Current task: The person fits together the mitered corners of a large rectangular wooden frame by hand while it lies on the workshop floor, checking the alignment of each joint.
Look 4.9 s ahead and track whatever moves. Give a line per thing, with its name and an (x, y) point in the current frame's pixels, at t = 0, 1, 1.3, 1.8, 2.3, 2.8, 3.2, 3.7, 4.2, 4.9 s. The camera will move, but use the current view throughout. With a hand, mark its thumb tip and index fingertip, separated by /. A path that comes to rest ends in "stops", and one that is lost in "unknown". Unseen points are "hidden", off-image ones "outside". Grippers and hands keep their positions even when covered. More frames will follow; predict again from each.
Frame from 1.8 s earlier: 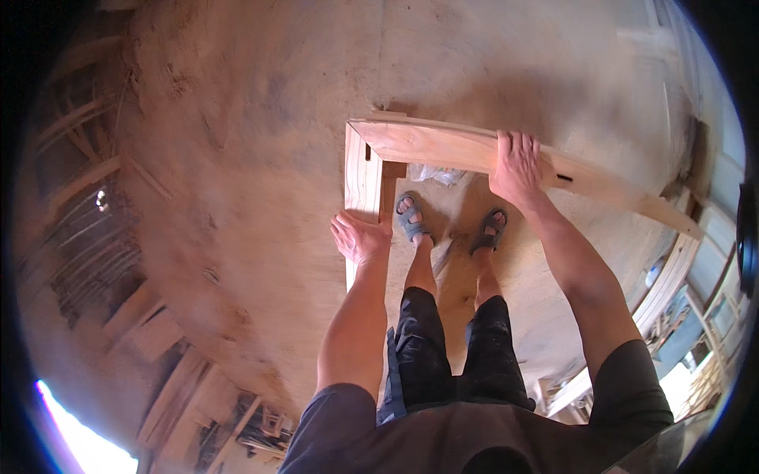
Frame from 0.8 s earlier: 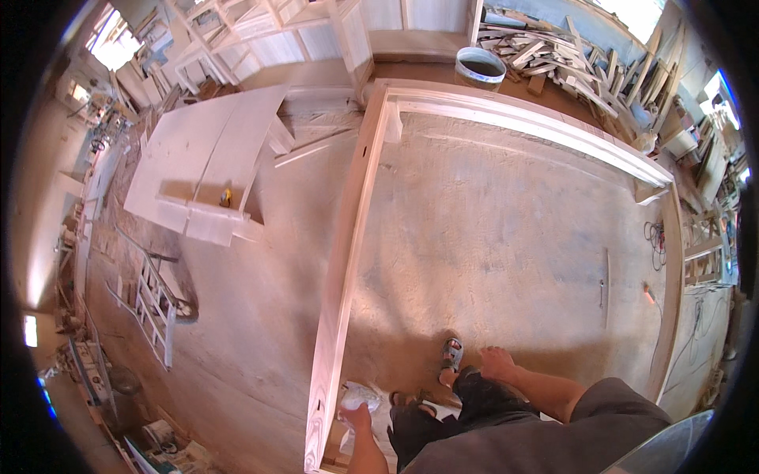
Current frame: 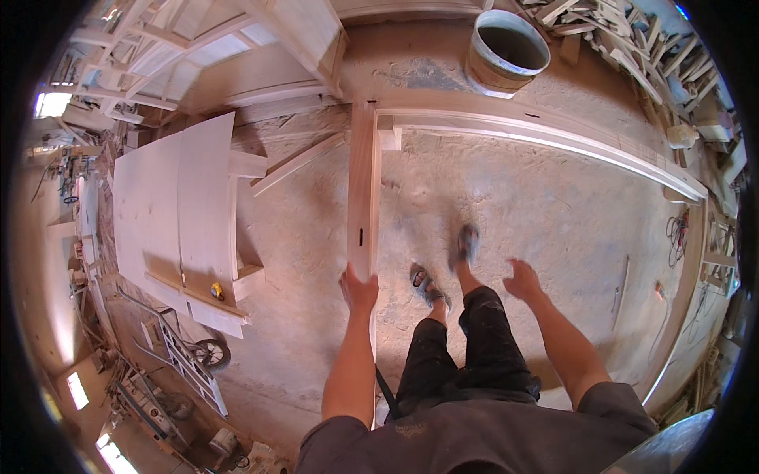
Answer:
large rectangular wooden frame: (365, 124) (394, 124) stops
left hand: (375, 277)/(350, 263) (379, 155)/(354, 150) stops
right hand: (508, 279)/(511, 260) (458, 118)/(451, 102) (456, 116)/(453, 104) (458, 117)/(454, 106) (460, 121)/(453, 106) (456, 118)/(449, 103) stops

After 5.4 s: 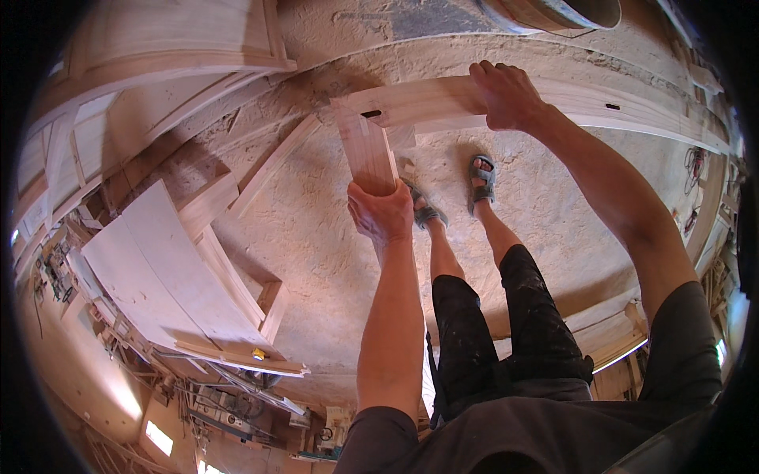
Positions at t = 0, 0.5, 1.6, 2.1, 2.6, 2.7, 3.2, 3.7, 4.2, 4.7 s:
large rectangular wooden frame: (394, 102) (392, 103) (396, 104) (395, 103) (398, 107) (399, 108) (398, 110) (399, 107) (392, 103) (555, 38)
left hand: (395, 182)/(356, 183) (398, 182)/(358, 183) (400, 180)/(363, 182) (401, 183)/(365, 182) (402, 184)/(368, 185) (402, 184)/(367, 186) (400, 187)/(366, 187) (399, 185)/(363, 186) (395, 180)/(356, 184) (405, 263)/(367, 249)
right hand: (495, 109)/(481, 79) (496, 109)/(481, 80) (489, 115)/(481, 78) (481, 108)/(468, 80) (480, 107)/(470, 85) (482, 110)/(468, 85) (480, 109)/(470, 88) (478, 109)/(467, 87) (472, 144)/(462, 93) (552, 323)/(550, 321)

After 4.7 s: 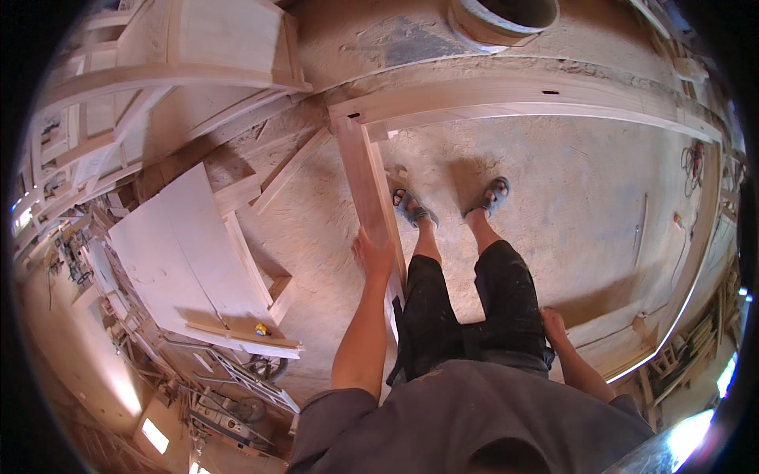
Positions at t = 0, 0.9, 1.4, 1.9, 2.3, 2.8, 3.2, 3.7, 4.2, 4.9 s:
large rectangular wooden frame: (374, 109) (374, 109) (374, 109) (374, 109) (374, 109) (708, 128) (711, 132) stops
left hand: (392, 238)/(361, 226) (477, 253)/(465, 243) (604, 75)/(586, 59) (678, 146)/(670, 124) (698, 138)/(692, 119) (705, 136)/(704, 116) (704, 133)/(704, 119) (704, 133)/(705, 122) (705, 137)/(705, 123) (705, 140)/(706, 127)
right hand: (536, 310)/(536, 310) (574, 313)/(563, 309) (609, 285)/(600, 280) (650, 275)/(643, 270) (700, 236)/(695, 236) (714, 183)/(719, 182) (711, 175)/(714, 172) (711, 176)/(714, 173) (711, 177)/(714, 174) (711, 169)/(715, 169)

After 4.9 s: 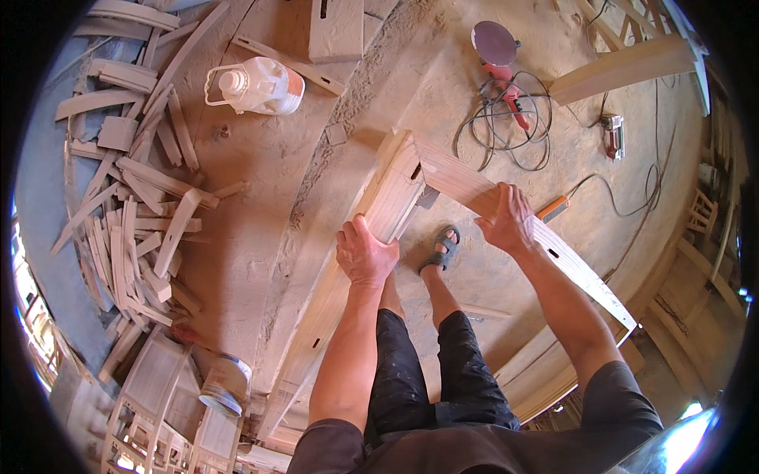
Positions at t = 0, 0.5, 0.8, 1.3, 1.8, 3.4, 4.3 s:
large rectangular wooden frame: (409, 164) (425, 164) (424, 167) (415, 164) stops

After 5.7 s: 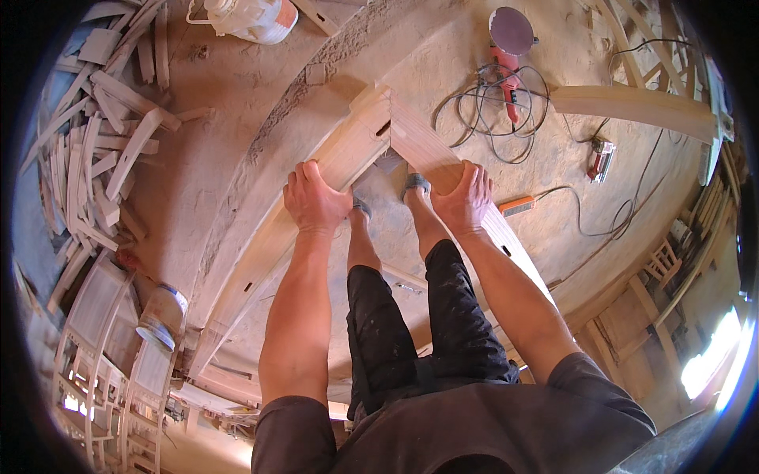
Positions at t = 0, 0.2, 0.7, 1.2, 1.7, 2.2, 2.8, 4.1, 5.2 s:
left hand: (347, 183)/(317, 166) (346, 179)/(316, 162) (342, 174)/(317, 158) (341, 174)/(315, 156) (344, 175)/(315, 156) (341, 172)/(317, 157) (381, 149)/(353, 112) (375, 146)/(349, 109) (306, 219)/(274, 193)
right hand: (435, 185)/(463, 163) (439, 183)/(462, 161) (443, 171)/(467, 155) (444, 170)/(466, 155) (443, 171)/(465, 155) (444, 172)/(465, 156) (437, 181)/(461, 160) (439, 176)/(462, 159) (448, 271)/(467, 245)

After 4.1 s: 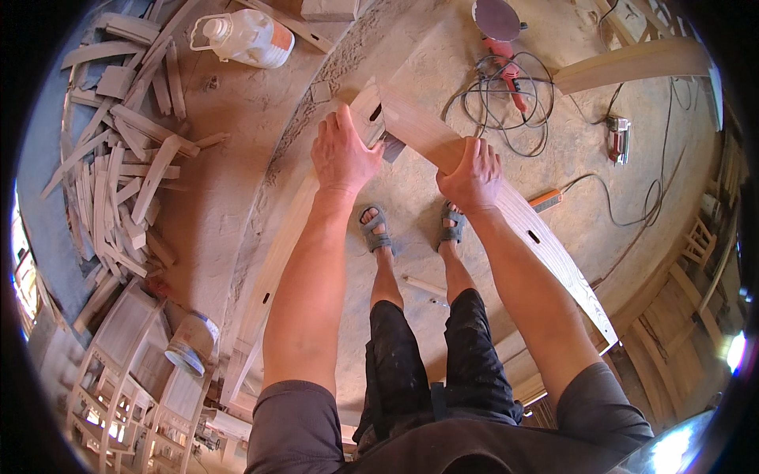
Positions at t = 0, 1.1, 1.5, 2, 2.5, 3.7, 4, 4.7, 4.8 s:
large rectangular wooden frame: (389, 109) (374, 112) (374, 112) (374, 112) (374, 112) (226, 393) stops
left hand: (376, 143)/(344, 109) (319, 226)/(284, 200) (383, 389)/(371, 383) (410, 421)/(408, 412) (402, 416)/(407, 407) (249, 401)/(247, 403) stops
right hand: (447, 167)/(466, 143) (474, 269)/(490, 237) (501, 332)/(501, 327) (491, 348)/(493, 345) (333, 363)/(334, 355) (232, 386)/(221, 384) stops

